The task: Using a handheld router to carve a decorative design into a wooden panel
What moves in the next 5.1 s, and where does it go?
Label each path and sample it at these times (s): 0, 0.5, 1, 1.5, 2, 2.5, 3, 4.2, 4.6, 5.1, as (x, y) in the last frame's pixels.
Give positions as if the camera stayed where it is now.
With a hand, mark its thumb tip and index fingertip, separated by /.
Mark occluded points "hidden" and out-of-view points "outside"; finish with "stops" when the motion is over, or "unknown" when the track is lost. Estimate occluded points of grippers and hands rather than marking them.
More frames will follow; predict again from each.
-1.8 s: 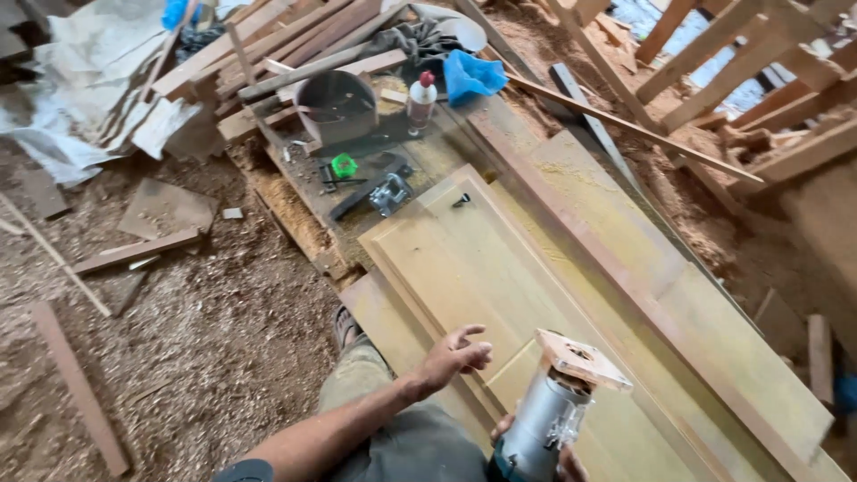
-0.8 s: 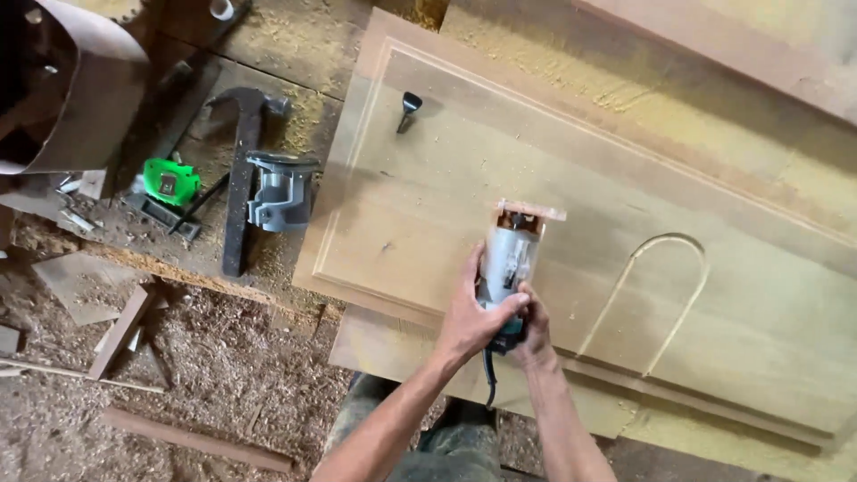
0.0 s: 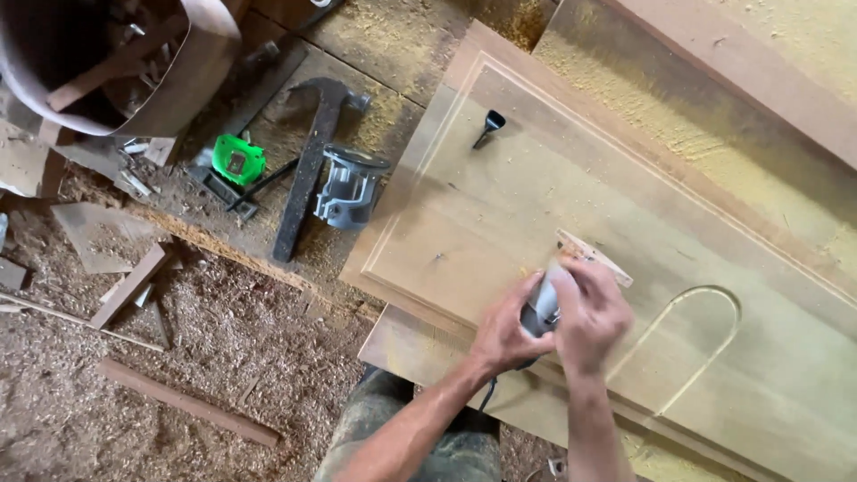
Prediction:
black thumb screw: (490, 126) (510, 142) (596, 339) (582, 324) (579, 319) stops
left hand: (556, 342)/(542, 273) (552, 341)/(544, 276) (547, 342)/(533, 273) (544, 336)/(526, 271) (546, 337)/(528, 272) (550, 343)/(528, 274) (550, 347)/(530, 281) (438, 269)/(436, 260) (539, 315)/(537, 304) (544, 314)/(548, 307)
right hand: (554, 267)/(564, 262) (506, 140)/(504, 136) (594, 341)/(596, 332) (578, 325)/(581, 320) (583, 322)/(582, 321) (578, 324)/(576, 323) (564, 333)/(581, 312) (570, 325)/(581, 316) stops

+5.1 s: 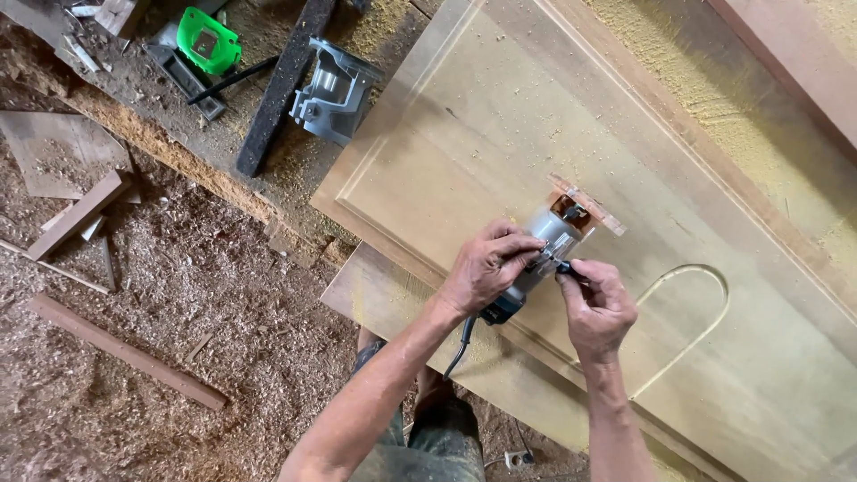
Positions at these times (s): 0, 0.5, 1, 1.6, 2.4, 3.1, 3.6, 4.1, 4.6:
silver trim router with square base: (538, 249) (541, 248) (544, 242) (546, 248) (548, 244) (547, 247) (550, 247) stops
left hand: (534, 253)/(540, 246) (534, 260)/(543, 248) (544, 266)/(541, 248) (540, 255)/(544, 246) (553, 279)/(543, 244) (548, 270)/(545, 246) stops

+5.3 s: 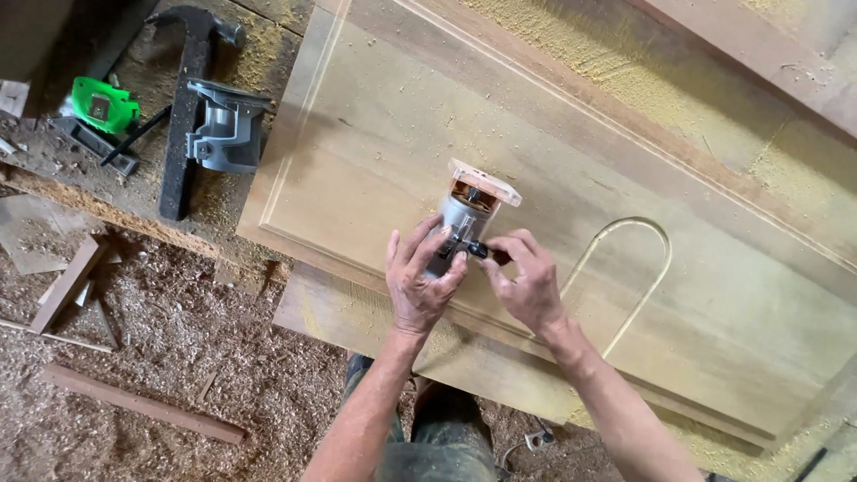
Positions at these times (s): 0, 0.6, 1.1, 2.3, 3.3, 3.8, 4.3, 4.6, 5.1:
silver trim router with square base: (458, 230) (460, 225) (459, 227) (455, 229) (457, 229) (461, 228) (452, 231) (474, 237) (474, 238)
black thumb screw: (477, 249) (478, 245) (476, 248) (478, 250) (482, 252) (484, 251) (496, 251) (519, 263) (518, 266)
left hand: (464, 252)/(451, 229) (463, 253)/(451, 231) (461, 253)/(448, 230) (460, 256)/(450, 236) (466, 252)/(452, 236) (468, 254)/(445, 238) (462, 259)/(441, 242) (470, 260)/(459, 245) (473, 259)/(467, 247)
right hand: (481, 258)/(492, 242) (488, 240)/(485, 256) (481, 237)/(486, 254) (483, 259)/(489, 250) (481, 262)/(492, 246) (478, 264)/(493, 246) (500, 243)/(502, 264) (523, 250)/(521, 253) (528, 256)/(526, 250)

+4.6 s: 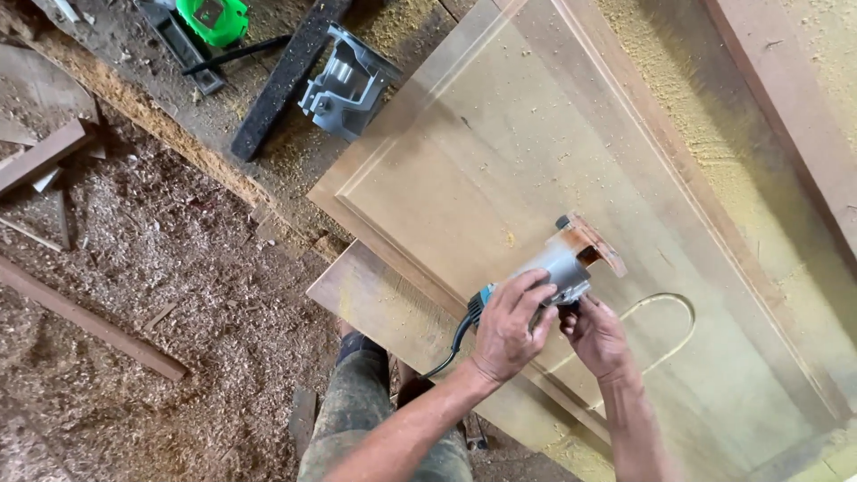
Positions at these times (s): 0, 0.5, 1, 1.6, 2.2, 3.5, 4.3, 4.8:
silver trim router with square base: (546, 274) (546, 275) (551, 277) (565, 272) (568, 270) (560, 276) (554, 281) (564, 286)
black thumb screw: (569, 307) (569, 311) (566, 310) (560, 289) (571, 293) (577, 298) (573, 299) (582, 305)
left hand: (556, 304)/(553, 287) (558, 303)/(557, 291) (560, 300)/(564, 296) (561, 293)/(560, 275) (561, 295)/(561, 275) (591, 328)/(566, 229) (577, 316)/(557, 240) (579, 317)/(556, 234)
right hand: (577, 296)/(574, 299) (582, 305)/(582, 298) (577, 307)/(572, 302) (572, 283)/(556, 307) (564, 305)/(579, 287) (514, 314)/(529, 294) (522, 327)/(538, 303) (579, 318)/(599, 294)

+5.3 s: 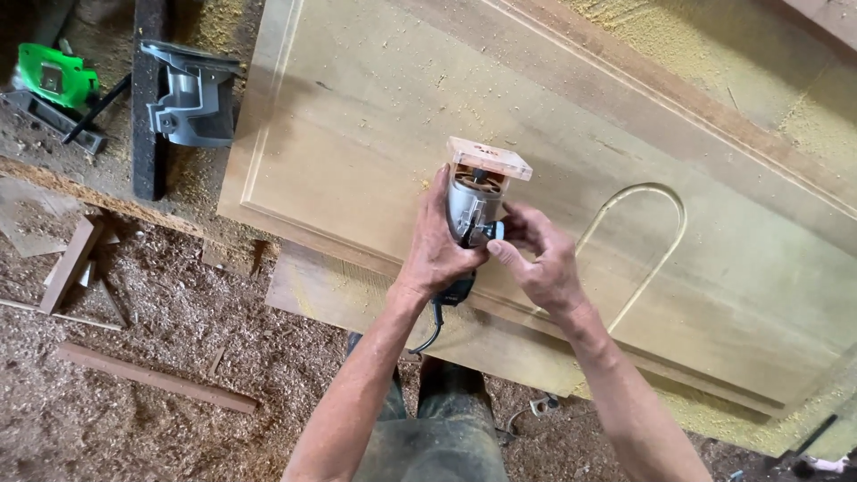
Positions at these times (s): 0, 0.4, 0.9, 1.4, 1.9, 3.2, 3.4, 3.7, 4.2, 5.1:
silver trim router with square base: (469, 217) (474, 215) (468, 215) (465, 219) (467, 215) (461, 233) stops
black thumb screw: (494, 230) (496, 231) (490, 232) (485, 233) (486, 231) (482, 252) stops
left hand: (493, 247)/(445, 158) (490, 244)/(446, 165) (483, 241)/(439, 162) (488, 250)/(441, 162) (493, 239)/(435, 174) (482, 257)/(431, 194) (485, 259)/(432, 193) (488, 258)/(434, 192) (483, 260)/(435, 191) (489, 263)/(442, 194)
right hand: (493, 240)/(503, 212) (493, 237)/(507, 235) (495, 240)/(502, 227) (490, 244)/(493, 231) (495, 238)/(490, 235) (573, 141)/(566, 135) (507, 251)/(508, 233) (489, 244)/(488, 238) (490, 247)/(493, 255) (487, 246)/(495, 258)

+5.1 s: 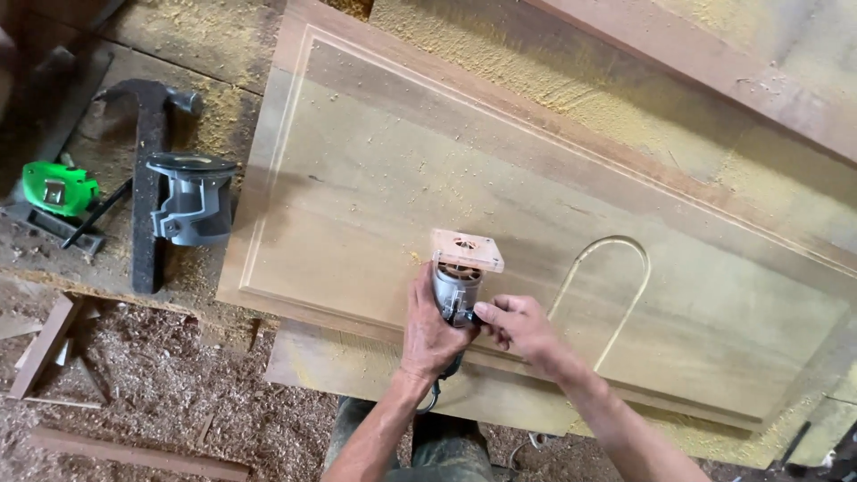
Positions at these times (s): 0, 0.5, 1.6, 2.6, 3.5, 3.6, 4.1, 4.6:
right hand: (477, 309)/(486, 319) (479, 327)/(479, 310) (478, 321)/(483, 321) (475, 313)/(484, 324) (429, 367)/(453, 325) (460, 353)/(468, 317) (496, 230)/(495, 247) (525, 207)/(521, 220)

